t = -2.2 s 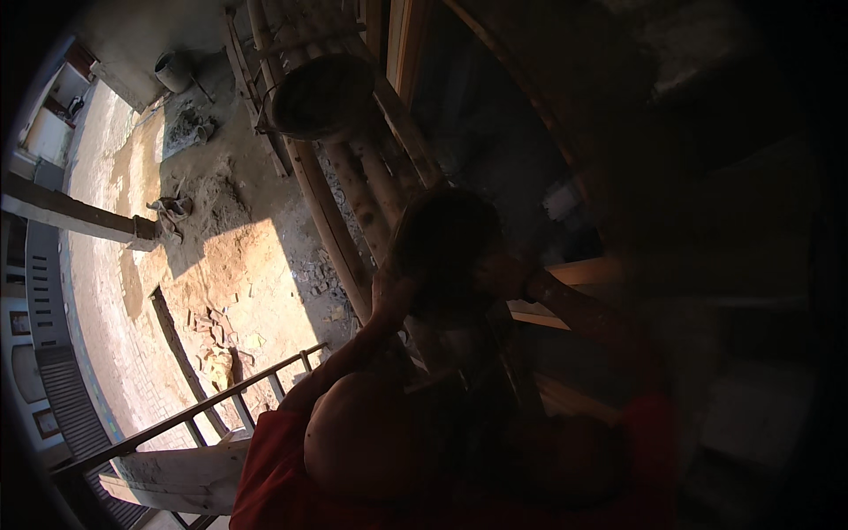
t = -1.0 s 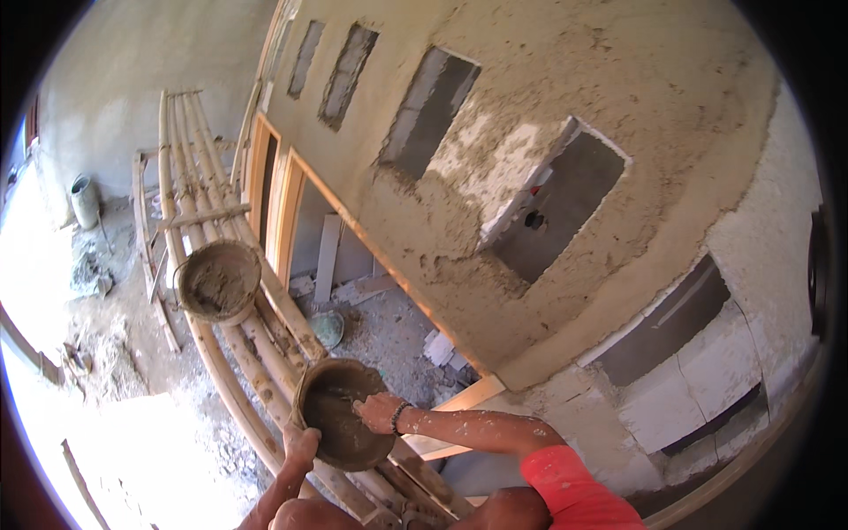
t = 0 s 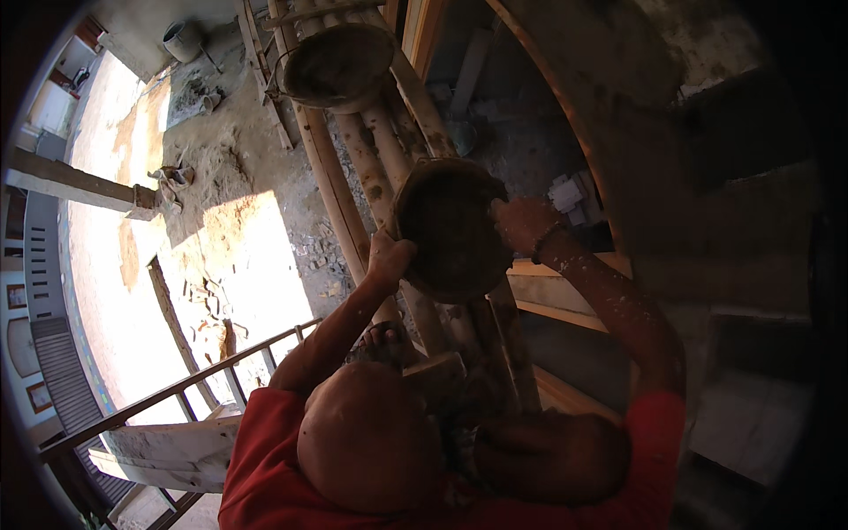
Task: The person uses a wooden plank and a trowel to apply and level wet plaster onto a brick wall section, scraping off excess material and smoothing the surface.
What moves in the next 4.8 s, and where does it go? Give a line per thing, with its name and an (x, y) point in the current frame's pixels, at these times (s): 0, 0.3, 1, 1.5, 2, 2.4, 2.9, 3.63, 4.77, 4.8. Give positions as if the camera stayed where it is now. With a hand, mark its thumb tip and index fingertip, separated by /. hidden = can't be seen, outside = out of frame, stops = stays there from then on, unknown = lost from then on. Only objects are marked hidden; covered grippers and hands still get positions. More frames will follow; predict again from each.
metal plastering trowel: (477, 216) (464, 254) (472, 233) (455, 263) (464, 236) (463, 259) (461, 240) (443, 240) (454, 248) (456, 249)
right hand: (500, 232)/(502, 220) (489, 273)/(488, 262) (490, 247)/(491, 243) (478, 284)/(472, 281) (483, 251)/(482, 240) (482, 278)/(483, 272) (477, 254)/(474, 239) (467, 261)/(468, 257) (476, 278)/(478, 276) (477, 275)/(480, 273)

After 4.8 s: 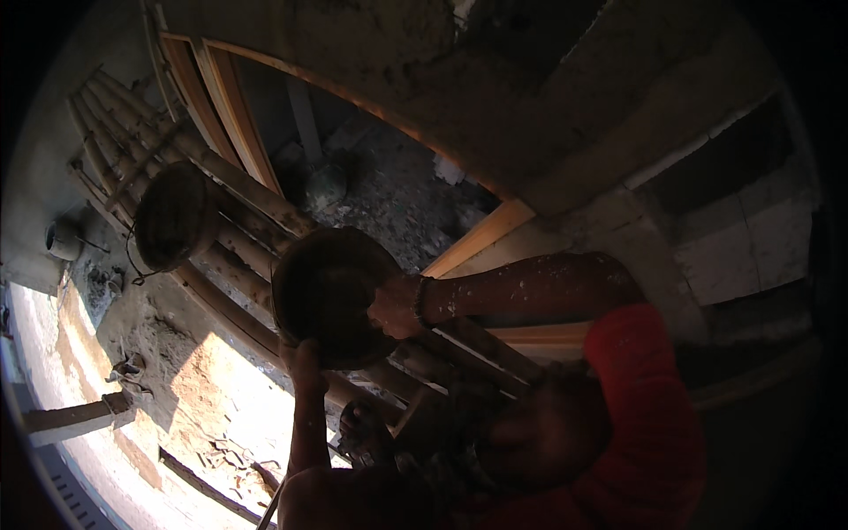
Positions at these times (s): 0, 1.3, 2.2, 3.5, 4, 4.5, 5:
metal plastering trowel: (352, 311) (357, 289) (348, 303) (365, 301) (362, 315) (363, 308) (373, 295)
right hand: (384, 321)/(387, 316) (383, 287)/(381, 281) (365, 303)/(361, 294) (392, 301)/(391, 297) (391, 319)/(392, 316) (387, 316)/(388, 307) (396, 298)/(399, 292)

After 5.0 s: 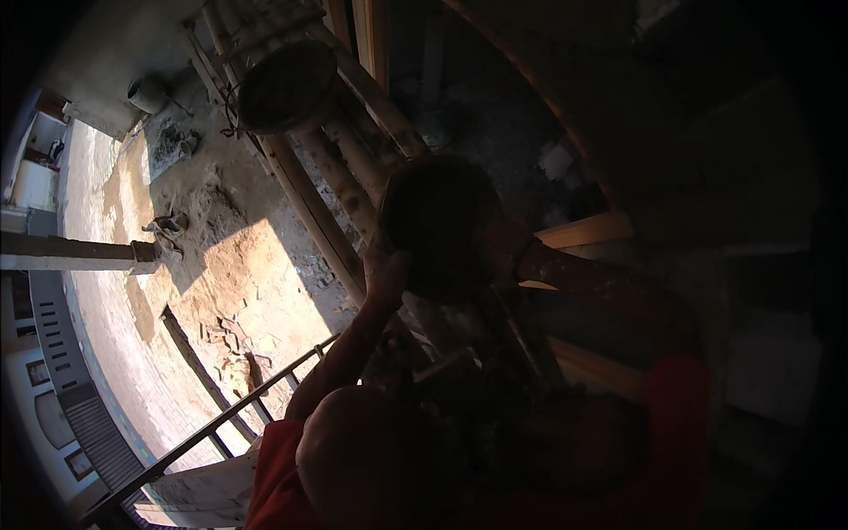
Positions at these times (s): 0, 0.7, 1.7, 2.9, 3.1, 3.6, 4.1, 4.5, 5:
dark mortar bucket: (440, 229) (443, 232) (447, 232) (458, 237) (459, 239) (439, 230) (434, 228) (442, 229) (447, 232)
metal plastering trowel: (464, 238) (486, 207) (472, 218) (487, 231) (467, 252) (453, 218) (575, 72) (501, 197) (463, 250)
left hand: (405, 256)/(396, 217) (407, 260)/(397, 225) (413, 263)/(405, 229) (424, 262)/(412, 209) (423, 265)/(410, 214) (405, 261)/(395, 224) (394, 262)/(382, 225) (406, 258)/(396, 217) (410, 265)/(398, 222)
right hand: (485, 252)/(490, 247) (517, 207)/(520, 198) (531, 259)/(533, 232) (516, 260)/(515, 241) (499, 274)/(501, 261) (508, 248)/(507, 222) (591, 94)/(595, 83) (560, 218)/(557, 193) (492, 271)/(490, 256)

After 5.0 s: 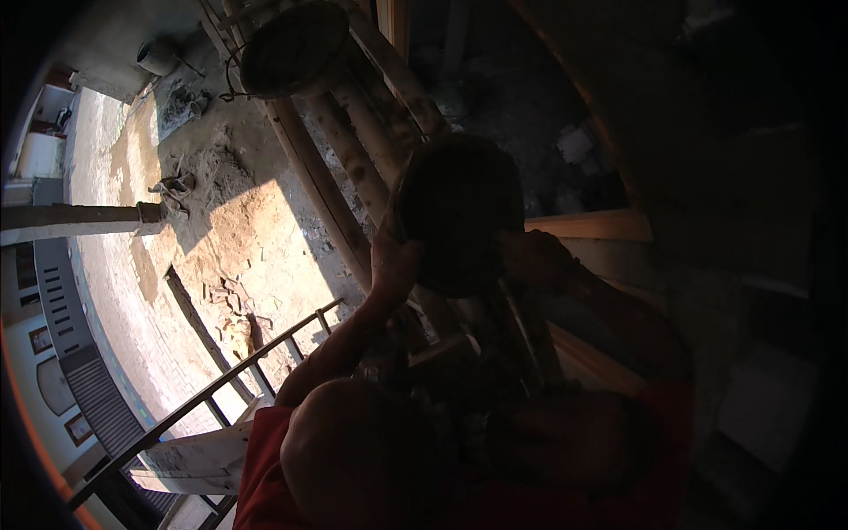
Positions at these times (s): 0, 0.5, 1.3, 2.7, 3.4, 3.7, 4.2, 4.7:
dark mortar bucket: (458, 215) (458, 214) (458, 215) (467, 219) (467, 217) (470, 215) (477, 232) (468, 229)
metal plastering trowel: (474, 233) (470, 209) (626, 120) (476, 226) (707, 257) (752, 285) (501, 226) (465, 239)
left hand: (416, 247)/(406, 199) (419, 247)/(412, 202) (412, 248)/(406, 205) (420, 246)/(416, 203) (418, 241)/(417, 204) (423, 237)/(424, 204) (434, 256)/(434, 209) (424, 255)/(418, 196)
right hand: (503, 259)/(503, 242) (519, 252)/(518, 231) (656, 163)/(649, 148) (524, 267)/(527, 249) (747, 316)/(751, 289) (767, 327)/(778, 298) (535, 263)/(533, 246) (512, 277)/(514, 259)

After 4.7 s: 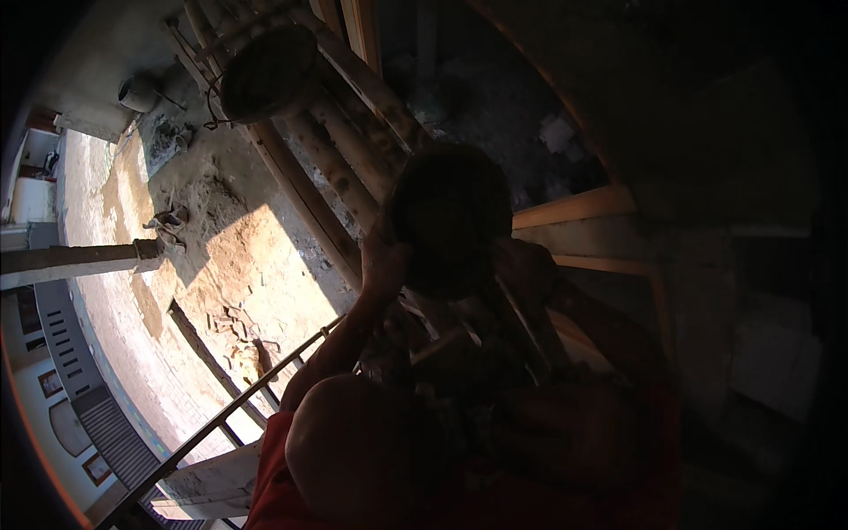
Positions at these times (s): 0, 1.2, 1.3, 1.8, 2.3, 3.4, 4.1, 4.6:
metal plastering trowel: (448, 233) (482, 219) (477, 220) (454, 244) (488, 210) (469, 233) (474, 185) (578, 74)
right hand: (497, 264)/(498, 246) (539, 242)/(535, 224) (513, 241)/(511, 225) (495, 270)/(494, 251) (552, 259)/(557, 237) (494, 259)/(495, 246) (537, 238)/(543, 210) (668, 153)/(651, 134)

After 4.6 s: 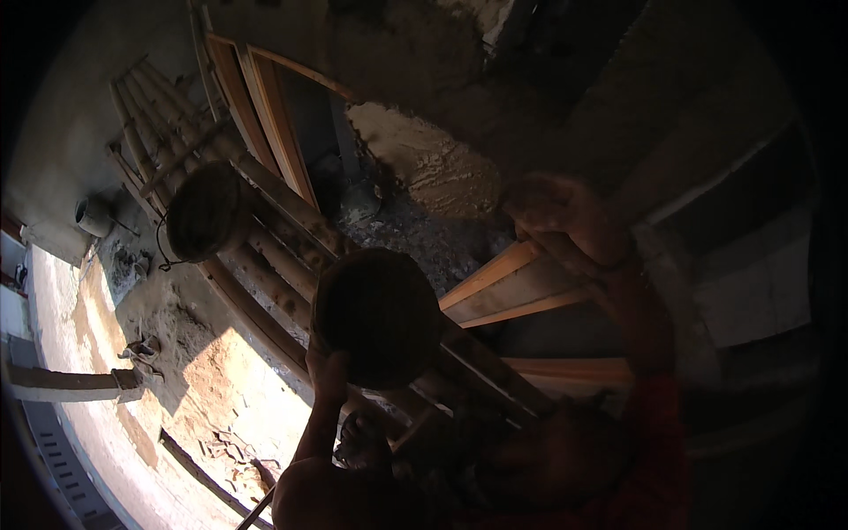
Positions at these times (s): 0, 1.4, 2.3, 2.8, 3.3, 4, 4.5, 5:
dark mortar bucket: (376, 318) (371, 315) (320, 246) (281, 248) (299, 241) (296, 228) (278, 234) (280, 229)
metal plastering trowel: (435, 164) (411, 324) (349, 221) (292, 153) (336, 205) (320, 236) (244, 172) (355, 69)
left hand: (343, 352)/(332, 317) (343, 342)/(327, 310) (291, 280)/(272, 253) (261, 285)/(247, 259) (279, 275)/(266, 249) (277, 261)/(265, 236) (260, 262)/(249, 243) (262, 259)/(251, 239)
right hand: (532, 199)/(519, 185) (439, 330)/(436, 319) (407, 228)/(397, 207) (364, 136)/(364, 134) (396, 201)/(382, 179) (359, 239)/(353, 225) (317, 155)/(312, 141) (372, 84)/(378, 70)

